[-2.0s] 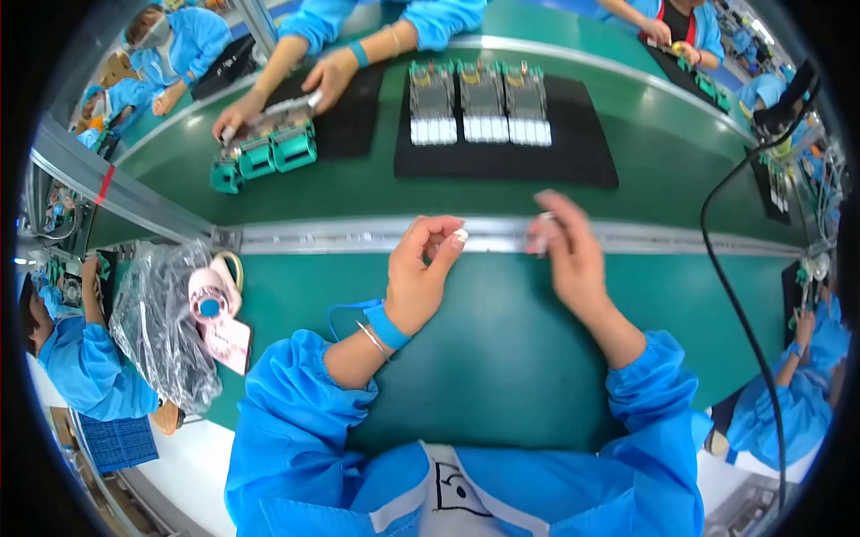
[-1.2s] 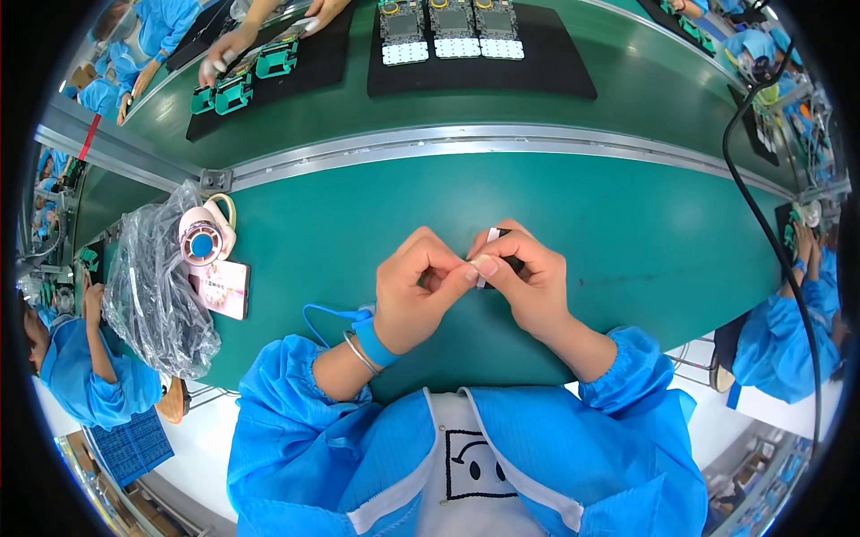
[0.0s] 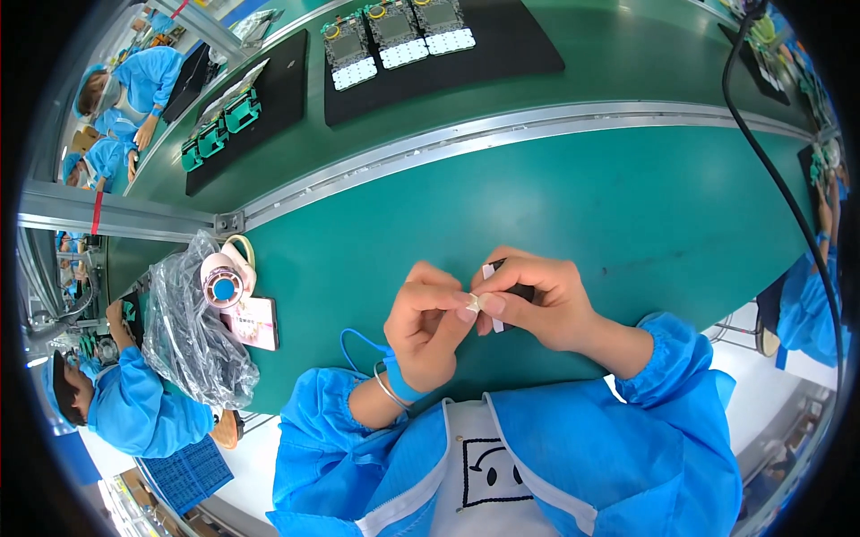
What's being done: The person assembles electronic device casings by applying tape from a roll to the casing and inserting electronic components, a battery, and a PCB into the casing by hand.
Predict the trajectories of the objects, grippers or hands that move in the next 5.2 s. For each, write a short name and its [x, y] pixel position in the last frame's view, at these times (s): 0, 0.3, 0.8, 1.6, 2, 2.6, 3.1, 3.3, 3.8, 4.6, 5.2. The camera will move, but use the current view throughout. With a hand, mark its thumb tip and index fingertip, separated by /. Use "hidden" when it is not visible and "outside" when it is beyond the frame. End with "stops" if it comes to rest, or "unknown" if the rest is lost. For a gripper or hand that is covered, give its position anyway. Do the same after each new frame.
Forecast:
roll of cream masking tape: [238, 255] [238, 255] [238, 255] [238, 255] [238, 255] [238, 255] [238, 255] [238, 255] [238, 255] [311, 277] [437, 223]
small pink handheld fan: [226, 281] [226, 281] [226, 281] [226, 281] [226, 281] [226, 281] [226, 281] [226, 281] [220, 305] [224, 327] [226, 322]
black scraper with white edge: [511, 293] [514, 289] [516, 291] [522, 286] [524, 284] [528, 283] [526, 232] [528, 229] [532, 222] stops
left hand: [472, 308]/[462, 299] [474, 307]/[463, 304] [475, 307]/[460, 305] [477, 303]/[459, 297] [477, 306]/[463, 298] [488, 294]/[484, 277] [446, 257]/[424, 223] [277, 256]/[225, 245] [237, 298]/[195, 291] [246, 316]/[195, 326] [425, 308]/[387, 214]
right hand: [488, 305]/[476, 305] [490, 306]/[483, 310] [491, 313]/[482, 309] [492, 304]/[486, 299] [494, 303]/[489, 299] [501, 295]/[498, 290] [513, 215]/[505, 211] [525, 229]/[518, 212] [401, 267]/[380, 249] [345, 282]/[346, 276] [498, 189]/[470, 198]

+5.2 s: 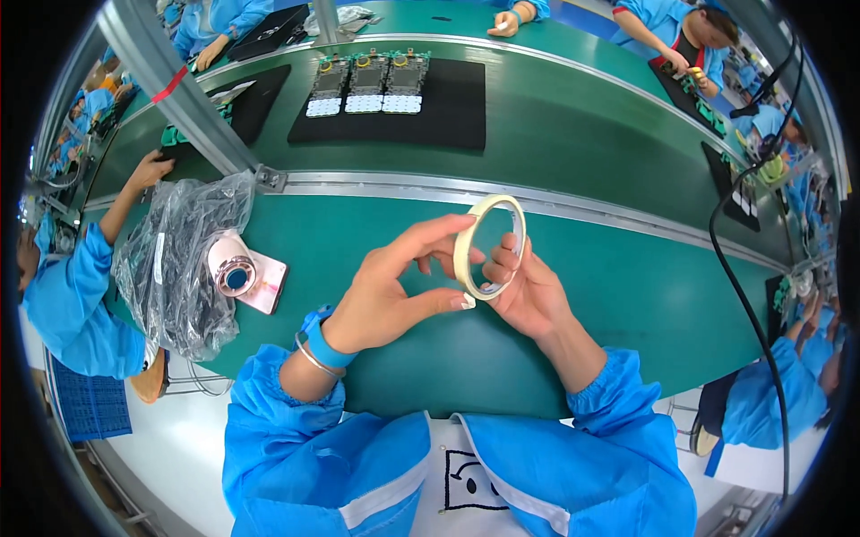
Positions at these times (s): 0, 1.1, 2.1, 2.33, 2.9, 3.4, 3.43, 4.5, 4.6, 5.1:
roll of cream masking tape: [490, 247] [478, 274] [489, 253] [494, 249] [465, 249] [430, 249] [433, 248] [445, 277] [446, 277] [452, 279]
left hand: [464, 307]/[468, 224] [463, 284]/[463, 266] [451, 280]/[452, 266] [445, 277]/[453, 262] [466, 287]/[479, 267] [449, 280]/[454, 235] [451, 282]/[456, 239] [467, 315]/[478, 293] [465, 315]/[474, 294] [472, 317]/[481, 299]
right hand: [532, 240]/[513, 240] [474, 315]/[475, 285] [486, 298]/[483, 274] [484, 296]/[483, 270] [470, 305]/[477, 279] [483, 301]/[484, 289] [486, 296]/[488, 284] [495, 289]/[495, 277] stops

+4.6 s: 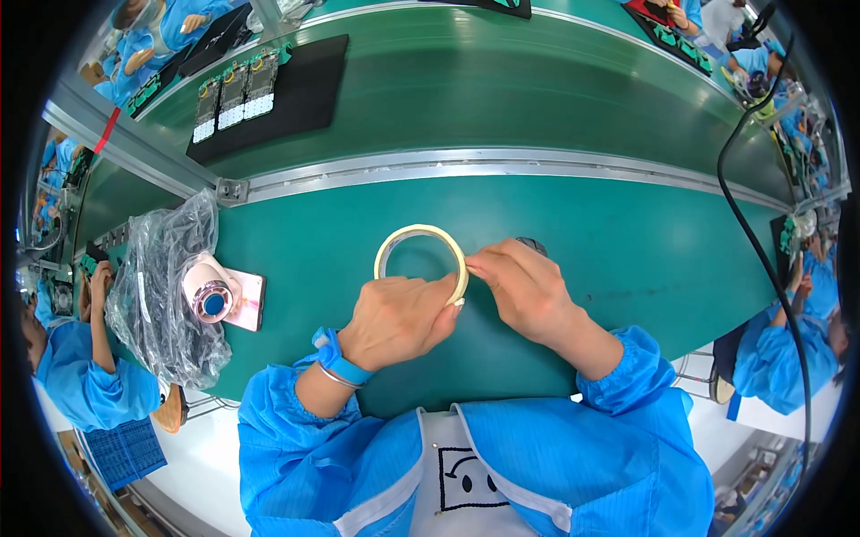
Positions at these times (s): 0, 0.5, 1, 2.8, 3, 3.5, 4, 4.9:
roll of cream masking tape: [421, 267] [425, 269] [411, 273] [460, 247] [471, 246] [468, 255] [462, 249] [406, 235]
short strip of masking tape: hidden hidden hidden hidden hidden [435, 275] [432, 267] [237, 350]
left hand: [451, 304]/[457, 280] [459, 305]/[467, 283] [442, 305]/[446, 285] [425, 270]/[418, 234] [447, 283]/[430, 251] [430, 265]/[421, 263] [430, 260]/[420, 257] [226, 316]/[223, 326]
right hand: [481, 271]/[476, 260] [484, 272]/[478, 259] [464, 281]/[462, 267] [463, 289]/[457, 276] [461, 283]/[461, 265] [451, 289]/[450, 270] [456, 279]/[448, 262] [382, 209]/[376, 203]

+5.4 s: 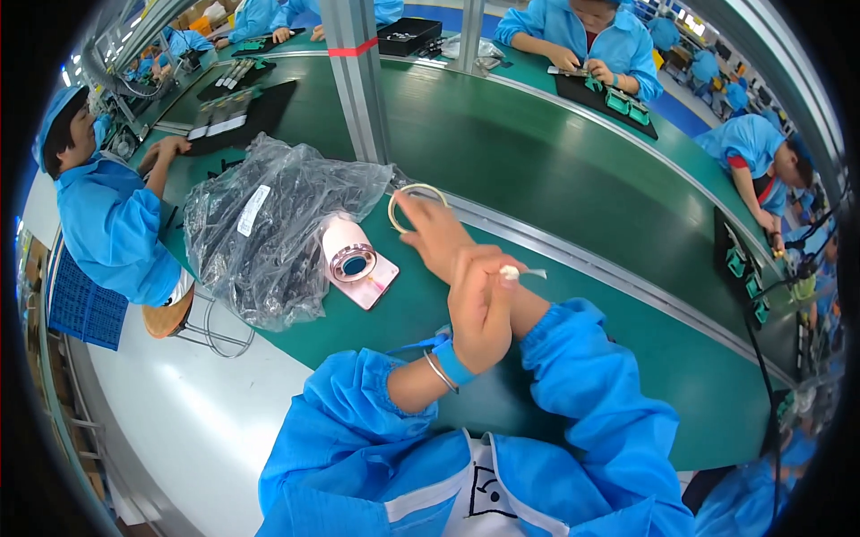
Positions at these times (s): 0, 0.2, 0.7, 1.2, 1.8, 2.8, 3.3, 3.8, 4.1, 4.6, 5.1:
short strip of masking tape: [532, 273] [514, 258] [569, 319] [593, 337] [569, 337] [561, 341] [565, 344] [562, 345] [561, 347] [561, 337] [563, 346]
left hand: [508, 271]/[515, 266] [493, 256]/[502, 260] [552, 316]/[557, 314] [556, 334]/[561, 320] [549, 340]/[559, 332] [557, 346]/[548, 342] [553, 345]/[551, 338] [557, 350]/[552, 344] [561, 354]/[552, 349] [562, 344]/[553, 343] [557, 348]/[550, 345]
right hand: [410, 234]/[405, 198] [499, 240]/[500, 244] [572, 329]/[572, 324] [603, 339]/[594, 341] [582, 337]/[575, 349] [571, 358]/[570, 344] [573, 356]/[572, 352] [574, 351]/[571, 351] [570, 353]/[576, 351] [573, 356]/[581, 346] [564, 356]/[573, 347]

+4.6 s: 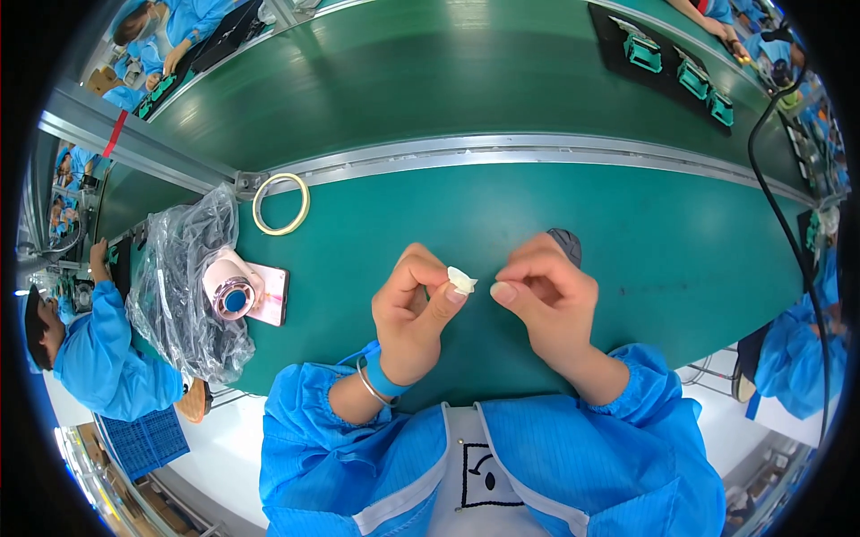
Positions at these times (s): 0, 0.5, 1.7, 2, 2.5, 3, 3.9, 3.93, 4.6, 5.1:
short strip of masking tape: [462, 279] [473, 287] [478, 287] [466, 276] [479, 289] [472, 282] [482, 296] [482, 296] [473, 299] [486, 314]
left hand: [466, 289]/[455, 292] [467, 291]/[457, 291] [478, 299]/[469, 296] [464, 285]/[453, 288] [473, 293]/[459, 293] [472, 291]/[458, 291] [471, 297]/[460, 289] [471, 297]/[461, 289] [456, 306]/[466, 293] [473, 313]/[468, 304]
right hand: [487, 301]/[496, 280] [479, 301]/[485, 286] [507, 287]/[504, 271] [492, 296]/[489, 281] [491, 294]/[487, 284] [485, 298]/[487, 284] [488, 306]/[497, 292] [488, 306]/[496, 292] [494, 301]/[488, 288] [485, 316]/[495, 308]

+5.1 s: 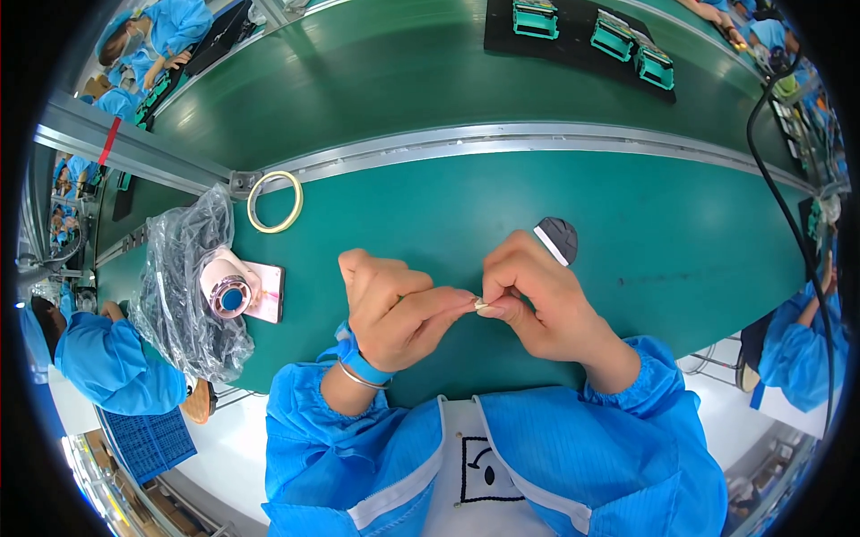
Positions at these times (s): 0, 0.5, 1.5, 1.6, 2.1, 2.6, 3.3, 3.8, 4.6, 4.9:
roll of cream masking tape: [274, 201] [274, 201] [274, 201] [274, 201] [274, 201] [252, 239] [228, 243] stops
small pink handheld fan: [228, 285] [228, 285] [228, 285] [228, 285] [228, 285] [228, 285] [258, 259] [238, 240] stops
black scraper with white edge: [556, 240] [556, 240] [556, 240] [556, 240] [556, 240] [556, 240] [556, 240] [556, 240] [581, 258] [588, 251]
short strip of masking tape: [480, 305] [477, 303] [450, 274] [435, 264] [335, 198] hidden hidden hidden hidden hidden
left hand: [467, 304]/[461, 295] [468, 301]/[467, 293] [451, 274]/[445, 268] [441, 264]/[444, 256] [336, 200]/[324, 183] [305, 238]/[284, 216] [283, 258]/[241, 231] [257, 241]/[214, 214] [260, 250]/[208, 232] [270, 250]/[195, 235]
right hand: [478, 307]/[488, 299] [478, 305]/[483, 299] [474, 290]/[460, 266] [480, 275]/[468, 253] [498, 252]/[487, 242] [482, 264]/[474, 253] [491, 283]/[484, 272] [497, 287]/[489, 276] [565, 263]/[571, 230] [579, 265]/[592, 229]

